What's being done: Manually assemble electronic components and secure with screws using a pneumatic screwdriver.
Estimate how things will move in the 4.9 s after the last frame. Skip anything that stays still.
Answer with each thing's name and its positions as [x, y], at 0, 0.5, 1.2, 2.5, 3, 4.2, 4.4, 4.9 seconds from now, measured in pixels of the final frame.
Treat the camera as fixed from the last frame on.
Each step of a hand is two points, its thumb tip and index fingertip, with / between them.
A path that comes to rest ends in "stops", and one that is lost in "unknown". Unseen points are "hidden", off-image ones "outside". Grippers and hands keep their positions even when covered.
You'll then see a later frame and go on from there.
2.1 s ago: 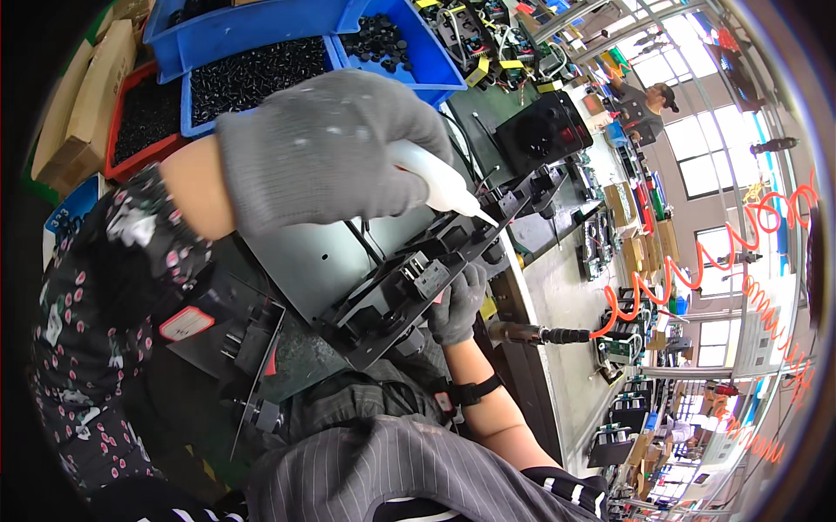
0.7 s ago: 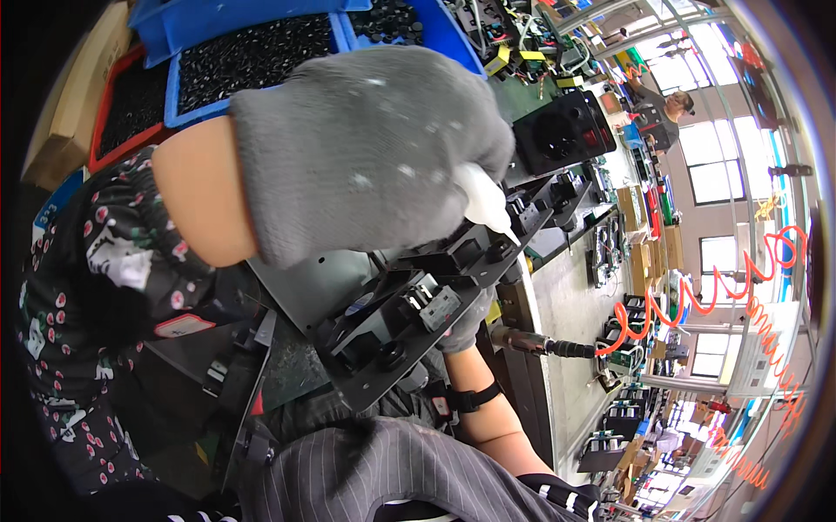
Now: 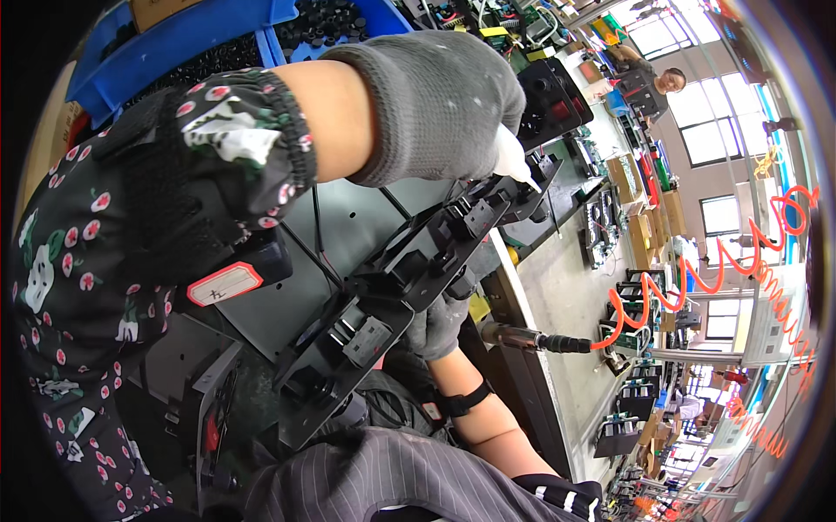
white glue bottle with red label: [512, 157] [520, 165] [519, 165] [119, 197] [113, 215] stops
black metal panel with fan: [186, 385] [186, 385] [186, 385] [186, 385] [186, 385] [755, 224] [731, 159] [652, 87]
left hand: [481, 149]/[484, 127] [522, 164]/[523, 120] [476, 150]/[477, 128] [125, 213]/[117, 200] [244, 470]/[180, 350] [520, 212]/[588, 102] [556, 123]/[602, 9] [216, 296]/[208, 244]
right hand: [413, 299]/[415, 283] [408, 305]/[414, 286] [412, 301]/[418, 281] [416, 289]/[413, 278] [423, 270]/[421, 255] [686, 316]/[796, 210] [685, 195]/[747, 153] [653, 94]/[667, 81]

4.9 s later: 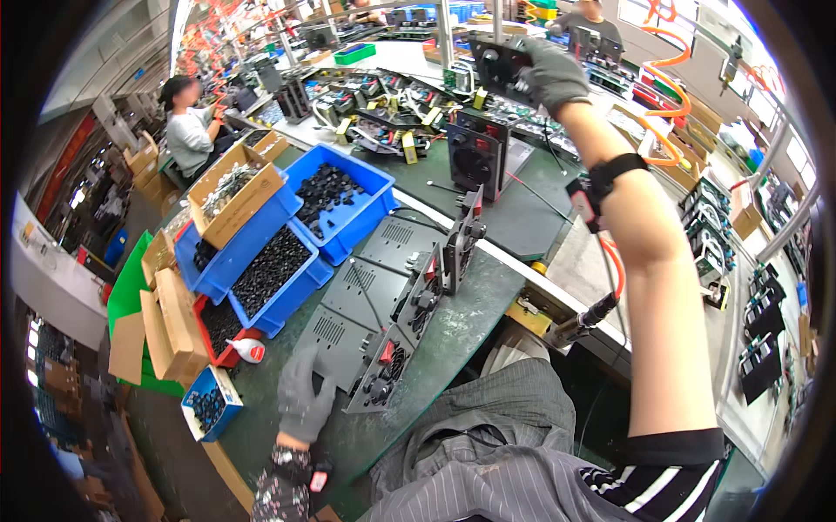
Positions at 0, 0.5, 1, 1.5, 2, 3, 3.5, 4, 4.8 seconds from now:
black metal panel with fan: [503, 72] [499, 119] [501, 134] [501, 134] [501, 134] [501, 134] [501, 134] [501, 134] [497, 125]
black metal panel with fan: [353, 359] [353, 359] [353, 359] [336, 378] [336, 405] [351, 434] [358, 445] hidden hidden
black metal panel with fan: [385, 300] [385, 300] [385, 300] [385, 300] [381, 303] [358, 371] [337, 418] hidden hidden
black metal panel with fan: [425, 248] [425, 248] [425, 248] [425, 248] [425, 248] [425, 259] [324, 364] hidden hidden
left hand: [329, 381]/[313, 350] [336, 414]/[321, 384] [364, 421]/[334, 381] [354, 427]/[348, 414] [343, 448]/[334, 431] [394, 450]/[368, 413] [381, 452]/[366, 424] unknown
right hand: [525, 67]/[524, 44] [507, 116]/[515, 108] [473, 114]/[458, 86] [418, 187]/[403, 147] [426, 308]/[409, 295] [462, 186]/[446, 213] [334, 348]/[321, 357] [534, 148]/[546, 158] [512, 158]/[513, 160]

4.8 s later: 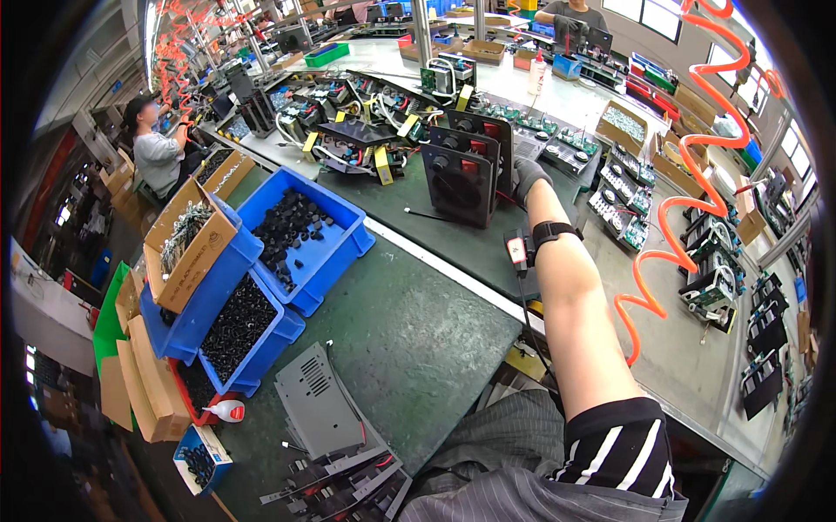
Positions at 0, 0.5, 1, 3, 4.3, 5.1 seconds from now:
black metal panel with fan: [492, 137] [485, 158] [495, 150] [419, 117] stops
black metal panel with fan: hidden hidden hidden [346, 422] [321, 400] hidden
pair of black metal panels with fans: [460, 179] [462, 205] [475, 206] [408, 168] stops
dark green pallet board: [457, 222] [457, 222] [457, 222] [435, 199] [402, 170] [402, 170]
gray pallet board: [673, 300] [673, 300] [673, 300] [673, 300] [673, 300] [650, 290]
right hand: [507, 165]/[507, 166] [511, 142]/[507, 141] [520, 142]/[527, 134] [472, 247]/[510, 236] [366, 407]/[364, 404] [694, 361]/[718, 360]

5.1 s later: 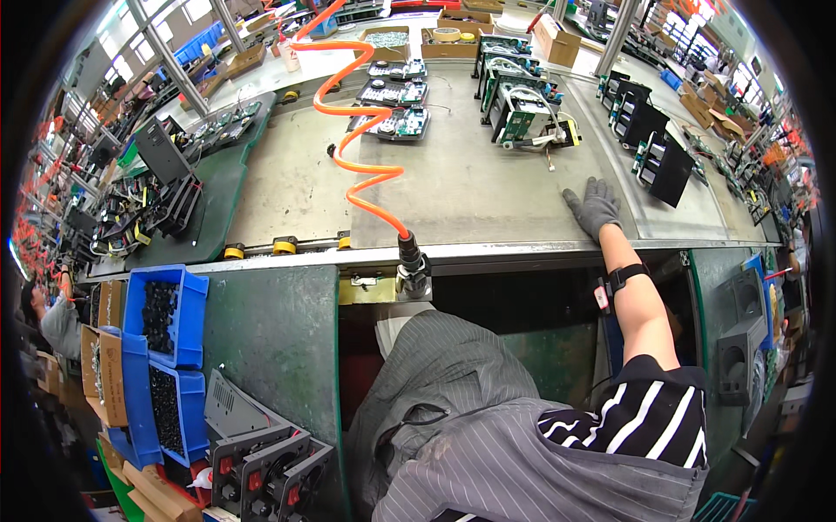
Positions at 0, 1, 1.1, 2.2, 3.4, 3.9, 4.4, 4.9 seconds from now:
black metal panel with fan: hidden hidden hidden hidden [450, 192] [419, 190] stops
black metal panel with fan: hidden hidden hidden hidden [449, 178] [420, 179] stops
black metal panel with fan: hidden hidden hidden [318, 201] [447, 116] [411, 114] stops
gray pallet board: [483, 163] [351, 174] [349, 172] [357, 151] [357, 151] [351, 189] [335, 189] [335, 189]
right hand: [565, 194]/[595, 179] [424, 212]/[453, 173] [420, 213]/[448, 174] [313, 175]/[307, 171] [475, 111]/[470, 112] [468, 213]/[470, 214] [494, 196]/[488, 166] [512, 190]/[491, 161]

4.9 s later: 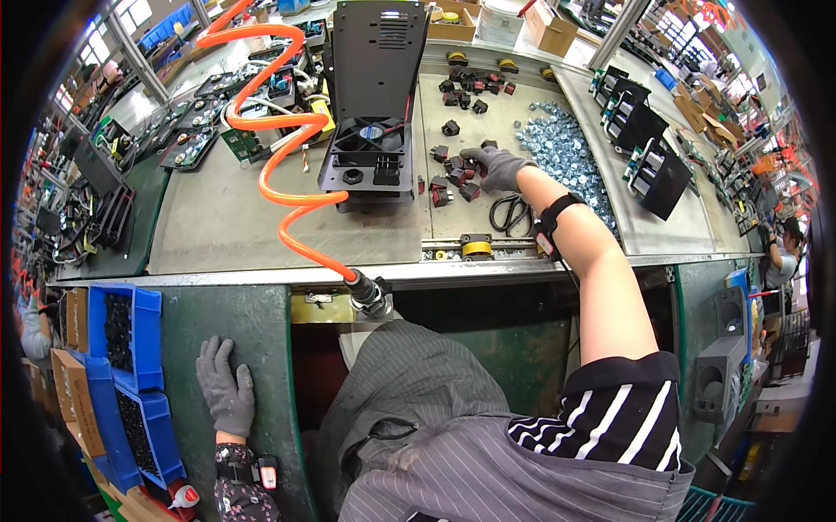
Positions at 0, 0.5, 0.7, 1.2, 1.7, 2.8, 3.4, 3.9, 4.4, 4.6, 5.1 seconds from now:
whitish pallet board: [656, 189] [656, 189] [656, 189] [663, 188] [649, 188] [549, 186] [548, 178] stops
handful of red and black switches: [472, 162] [475, 165] [498, 155] hidden hidden [455, 246] [577, 218] [624, 208] stops
right hand: [486, 188]/[464, 153] [473, 186]/[465, 158] [500, 176]/[486, 150] [607, 193]/[599, 180] [584, 189]/[573, 177] [451, 260]/[436, 248] [615, 208]/[614, 191] [606, 199]/[628, 186] [665, 224]/[684, 217] [711, 280]/[728, 281] [718, 333]/[732, 340]

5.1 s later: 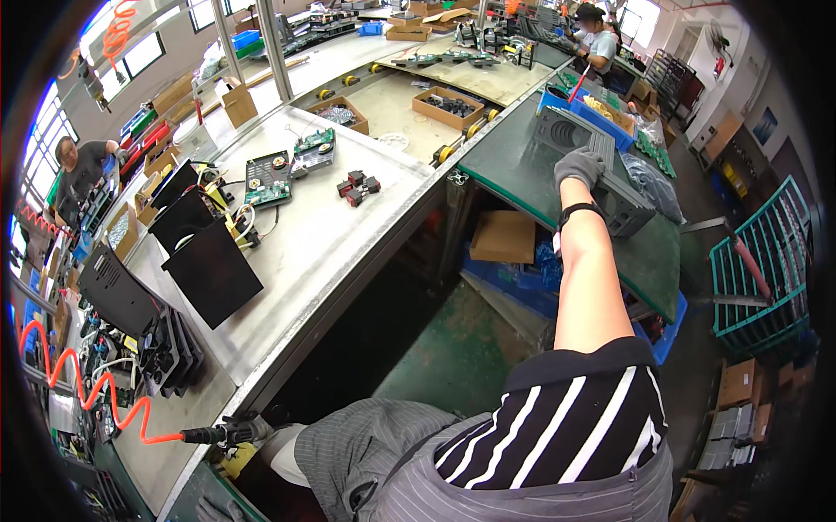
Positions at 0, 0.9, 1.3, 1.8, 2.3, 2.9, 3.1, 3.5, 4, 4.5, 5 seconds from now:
stack of gray L-shaped vented panels: [564, 137] [556, 128] [569, 141] [491, 159] [228, 324] outside hidden outside outside outside outside
stack of gray L-shaped vented panels: [564, 137] [556, 128] [566, 158] [485, 182] [261, 338] outside outside [260, 494] outside outside outside
left hand: [233, 502]/[202, 498] [232, 508]/[201, 504] [240, 507]/[206, 504] [246, 502]/[211, 497] [240, 520]/[212, 511] unknown
right hand: [572, 160]/[592, 148] [566, 153]/[571, 152] [569, 164]/[571, 168] [502, 152]/[492, 153] [270, 359]/[238, 345] outside outside [240, 462]/[250, 473] [239, 509]/[255, 507] outside/[239, 519] [290, 520]/outside

